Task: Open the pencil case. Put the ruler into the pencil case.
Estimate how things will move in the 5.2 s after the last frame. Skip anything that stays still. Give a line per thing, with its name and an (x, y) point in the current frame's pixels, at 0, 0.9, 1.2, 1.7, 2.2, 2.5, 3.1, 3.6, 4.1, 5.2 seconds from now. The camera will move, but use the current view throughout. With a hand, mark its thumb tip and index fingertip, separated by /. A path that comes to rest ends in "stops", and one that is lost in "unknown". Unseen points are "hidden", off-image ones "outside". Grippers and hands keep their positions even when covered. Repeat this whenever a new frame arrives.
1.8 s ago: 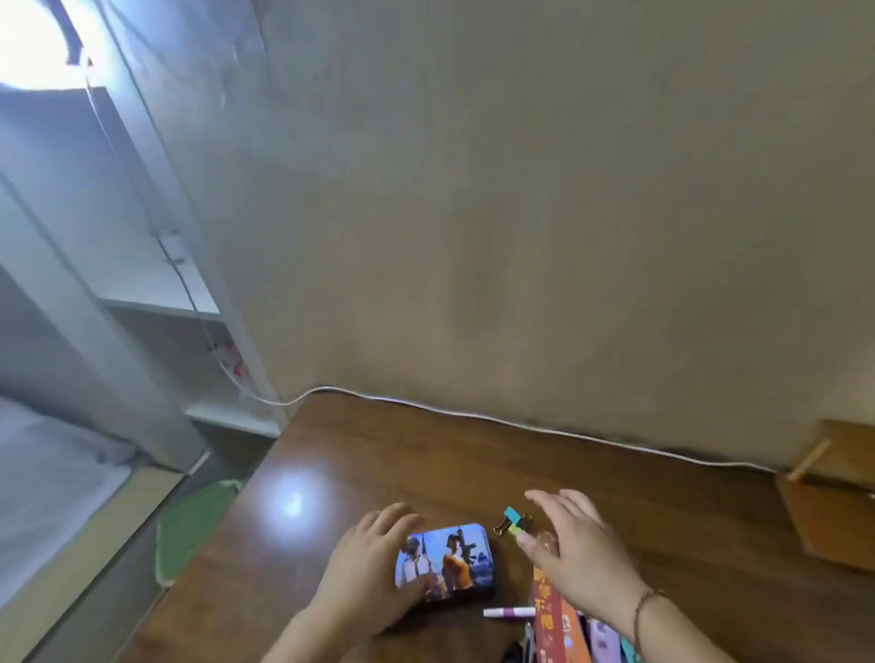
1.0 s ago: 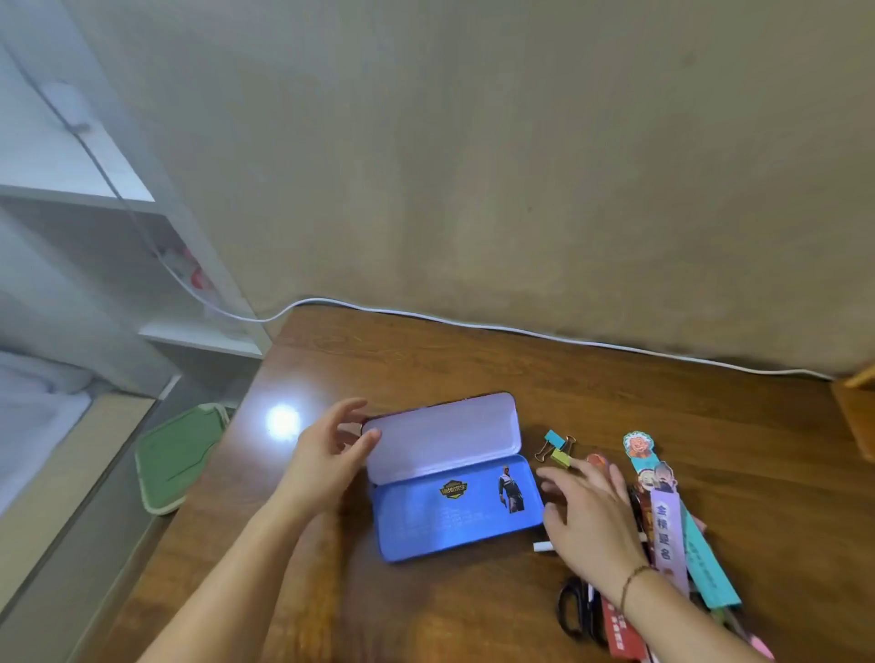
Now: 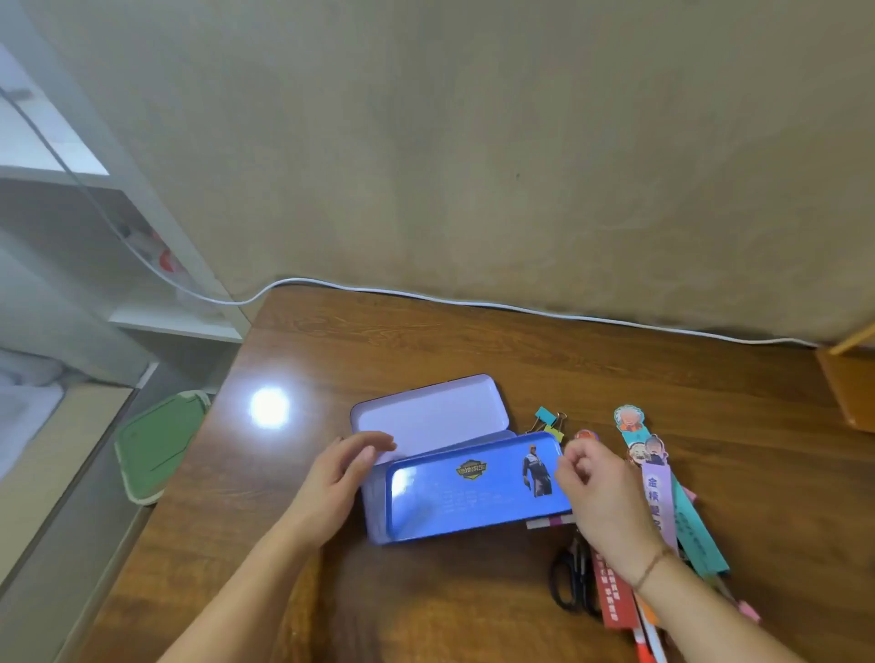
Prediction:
blue hinged tin pencil case: (432, 437) (434, 464) stops
blue inner tray: (476, 487) (416, 604) stops
red bookmark ruler: (611, 581) (611, 581) (650, 607) (638, 623) (618, 622) (653, 644) outside outside hidden hidden
orange bookmark ruler: (636, 550) (636, 550) (636, 550) (636, 550) (653, 525) (650, 532) (574, 510) (566, 515) (592, 535) hidden
blue-violet bookmark ruler: hidden hidden hidden hidden (656, 572) (656, 572) (660, 569) (669, 578) (670, 595) (597, 552)
lilac bookmark ruler: (659, 495) (659, 495) (659, 495) (659, 495) (659, 495) (659, 495) (659, 495) (659, 495) (659, 495) (647, 527)
left hand: (373, 441)/(397, 441) (620, 539)/(571, 551) (636, 542)/(588, 555) (594, 536)/(605, 543) (596, 541)/(616, 517) (616, 548)/(641, 536) (579, 529)/(629, 529) (584, 528)/(620, 530) (620, 545)/(663, 563) (585, 541)/(641, 539)
right hand: (560, 460)/(565, 479) (670, 560)/(679, 571) (715, 621)/(708, 609) (662, 640)/(690, 623) (709, 581)/(702, 588) (702, 613)/(681, 640) (670, 592)/(680, 547) (688, 592)/(695, 583) (683, 627)/(686, 648) (683, 614)/(706, 604)

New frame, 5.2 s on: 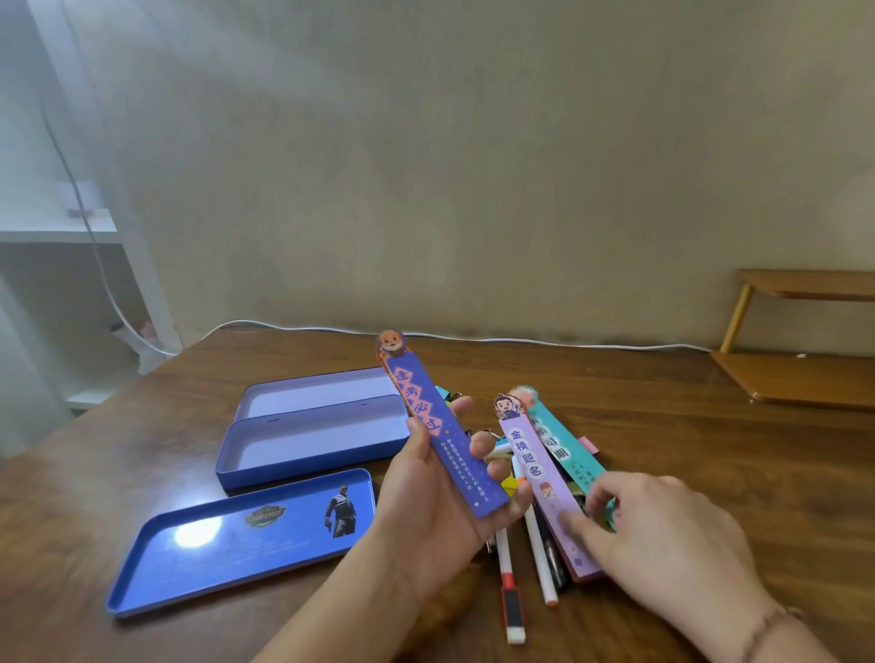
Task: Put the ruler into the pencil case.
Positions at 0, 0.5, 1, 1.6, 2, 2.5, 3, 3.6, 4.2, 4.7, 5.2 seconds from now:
blue-violet bookmark ruler: (440, 424) (442, 413) (480, 416) hidden hidden hidden hidden hidden hidden hidden hidden
lilac bookmark ruler: (545, 485) (538, 467) (528, 407) (489, 424) (474, 423) (488, 428) hidden hidden hidden hidden hidden
teal bookmark ruler: (563, 447) (563, 447) (563, 447) (563, 447) (589, 462) (602, 419) (524, 438) (463, 413) (519, 416) (590, 426) hidden
dark red bookmark ruler: (555, 508) (555, 508) (555, 508) (555, 508) (555, 508) (555, 508) (549, 502) (543, 496) (577, 396) (588, 467) (608, 471)
left hand: (424, 406)/(482, 403) (428, 408)/(489, 426) (472, 415)/(530, 432) (472, 420)/(539, 441) (468, 418)/(524, 435) (476, 426)/(538, 451) (507, 435)/(579, 470) (454, 411)/(504, 442) (502, 423)/(555, 461) (539, 457)/(574, 507) (553, 473)/(570, 544)
right hand: (542, 492)/(578, 495) (553, 476)/(581, 502) (550, 460)/(533, 464) (498, 557)/(511, 520) (583, 438)/(607, 469) (618, 444)/(618, 460) (521, 497)/(548, 513) (518, 509)/(564, 510) (588, 437)/(574, 460) (616, 419)/(679, 343) (646, 405)/(636, 408)

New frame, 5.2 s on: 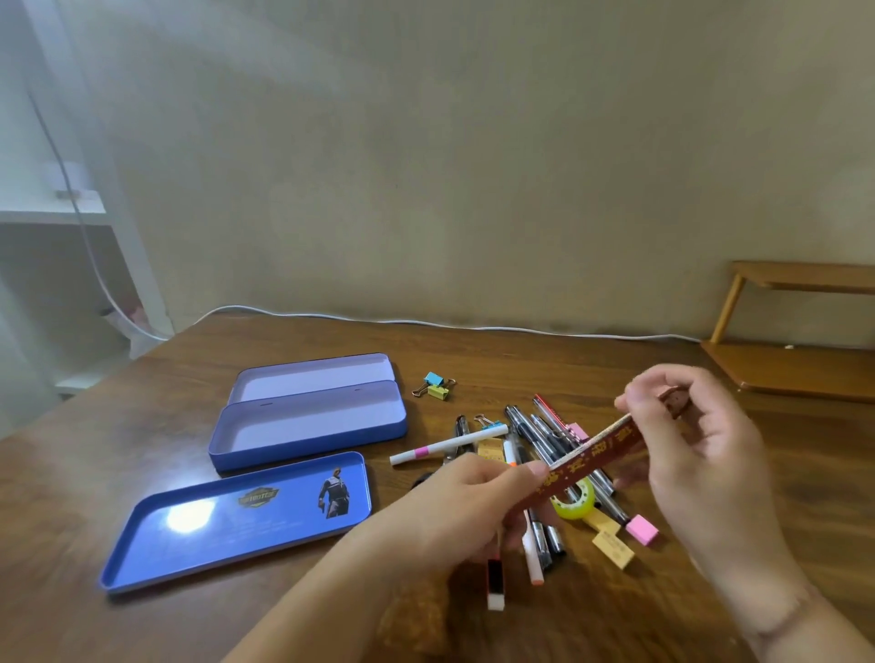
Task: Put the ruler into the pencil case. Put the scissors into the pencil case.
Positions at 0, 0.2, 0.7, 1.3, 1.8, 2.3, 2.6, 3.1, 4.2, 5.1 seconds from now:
dark red bookmark ruler: (597, 450) (610, 436) (629, 419) (603, 394) (574, 407) (330, 392) (315, 426) (290, 466) (331, 464) (331, 464)
left hand: (544, 454)/(559, 523) (551, 453)/(560, 502) (552, 447)/(563, 438) (543, 438)/(534, 447) (415, 374)/(415, 372) (219, 412)/(222, 391) (210, 434)/(233, 401) (202, 473)/(236, 437) (241, 472)/(250, 449) (402, 530)/(419, 441)
right hand: (636, 388)/(627, 391) (641, 387)/(626, 395) (671, 380)/(685, 353) (535, 432)/(540, 436) (520, 461)/(544, 425) (343, 407)/(323, 394) (330, 400)/(311, 404) (300, 447)/(289, 441) (437, 476)/(440, 466) (457, 465)/(450, 447)

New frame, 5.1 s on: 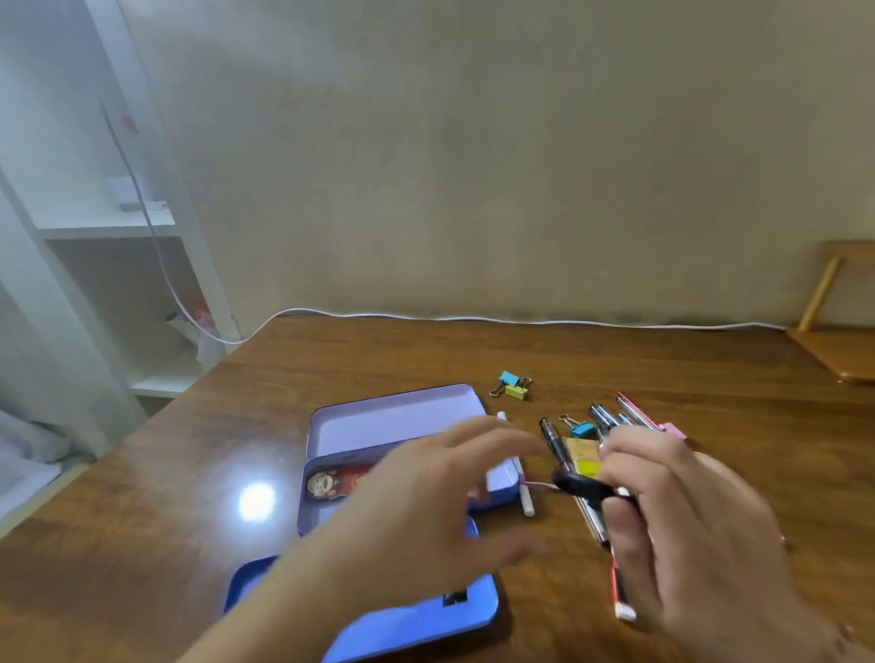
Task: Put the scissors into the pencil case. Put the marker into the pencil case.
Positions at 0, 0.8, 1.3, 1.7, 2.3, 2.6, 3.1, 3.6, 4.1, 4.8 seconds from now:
black-handled scissors: (571, 484) (405, 395) (371, 493) (359, 499) (373, 497) stops
red-capped whiteboard marker: (621, 591) (621, 591) (621, 591) (621, 591) (621, 591) (621, 591) (615, 554) (462, 493) (369, 434) (361, 465)
left hand: (552, 546)/(552, 454) (361, 370)/(377, 382) (339, 447)/(358, 446) (340, 459)/(362, 446) (356, 450)/(369, 445) (365, 452)/(376, 439) (384, 457)/(388, 452) (338, 416)/(343, 414) (362, 446)/(356, 434) (341, 459)/(353, 452)
right hand: (615, 484)/(594, 462) (431, 399)/(419, 391) (388, 471)/(369, 467) (394, 474)/(357, 474) (564, 403)/(549, 394) (612, 491)/(595, 486) (615, 541)/(574, 536) (478, 490)/(442, 484) (381, 449)/(374, 425) (370, 455)/(368, 441)

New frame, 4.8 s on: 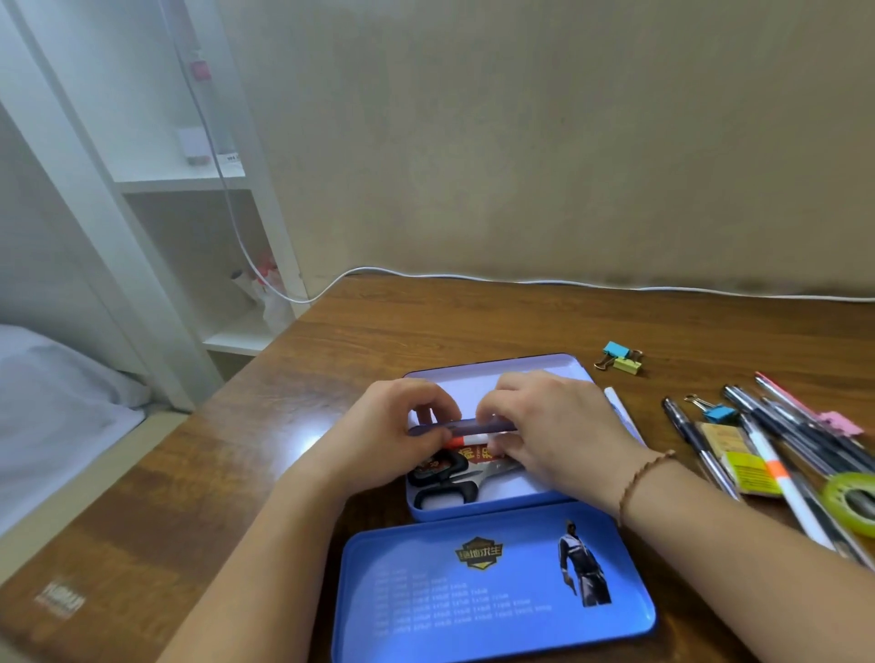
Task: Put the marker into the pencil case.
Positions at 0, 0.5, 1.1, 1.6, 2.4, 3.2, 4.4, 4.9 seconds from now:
red-capped whiteboard marker: (472, 439) (481, 433) (498, 435) stops
white marker with orange band: (782, 476) (782, 476) (809, 522) (772, 433) (527, 434) (526, 437) hidden (564, 429)
white marker with pink band: (619, 410) (619, 410) (619, 410) (619, 410) (619, 410) (619, 410) (566, 435) (549, 445)
left hand: (445, 431)/(459, 423) (440, 429)/(457, 421) (491, 458)/(486, 458) (512, 449)/(521, 393) (479, 444)/(488, 429) (479, 428)/(480, 435) (498, 448)/(511, 420) (488, 448)/(493, 441)
right hand: (480, 429)/(475, 413) (525, 417)/(512, 414) (749, 484)/(819, 517) (772, 445)/(808, 477) (545, 428)/(549, 417) (663, 391)/(680, 399) (636, 421)/(627, 417) (597, 423)/(604, 417)

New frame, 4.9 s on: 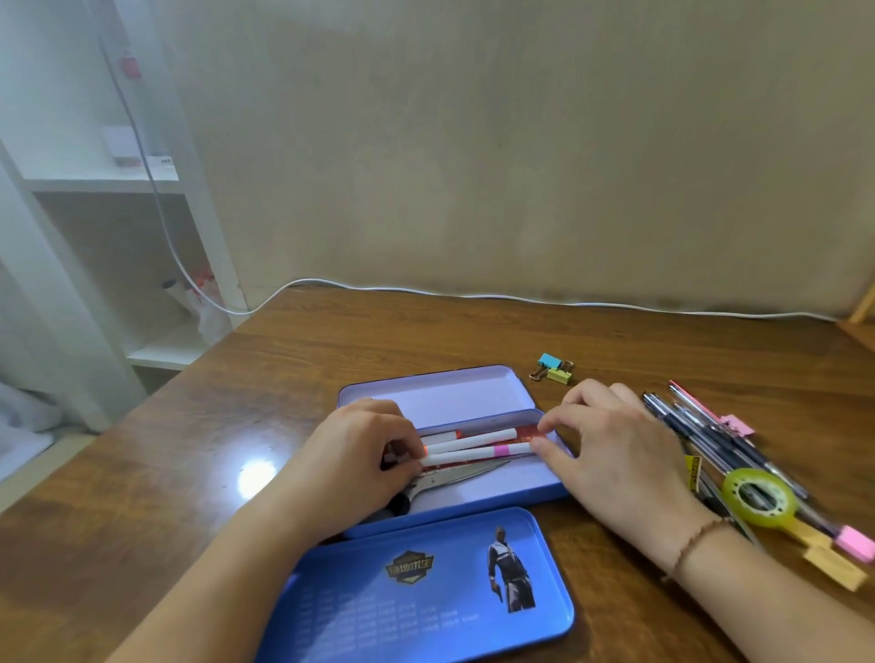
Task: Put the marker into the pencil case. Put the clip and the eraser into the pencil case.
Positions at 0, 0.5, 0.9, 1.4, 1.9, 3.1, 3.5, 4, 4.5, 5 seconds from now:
white marker with pink band: (479, 454) (479, 446) (494, 443) stops
teal binder clip: (634, 419) (634, 419) (634, 419) (634, 419) hidden (530, 427) stops
teal binder clip: (550, 361) (550, 361) (550, 361) (550, 361) (550, 361) (550, 361) (550, 361) (560, 376) (551, 393) (576, 415)
eraser in yellow wrapper: (690, 472) (690, 472) (690, 472) (677, 461) (713, 484) (670, 481) stops
left hand: (423, 460)/(428, 453) (423, 453)/(420, 454) (458, 477)/(446, 420) (609, 451)/(606, 405) (651, 430)/(655, 424) (511, 470)/(503, 434) (510, 470)/(504, 411) (507, 468)/(503, 410) (508, 468)/(503, 412) (491, 465)/(498, 424)
right hand: (526, 431)/(533, 426) (529, 430)/(524, 422) (743, 364)/(739, 361) (675, 480)/(658, 461) (689, 515)/(694, 502) (522, 409)/(523, 404) (558, 358)/(536, 332) (556, 381)/(546, 357) (549, 403)/(530, 382) (589, 387)/(591, 387)

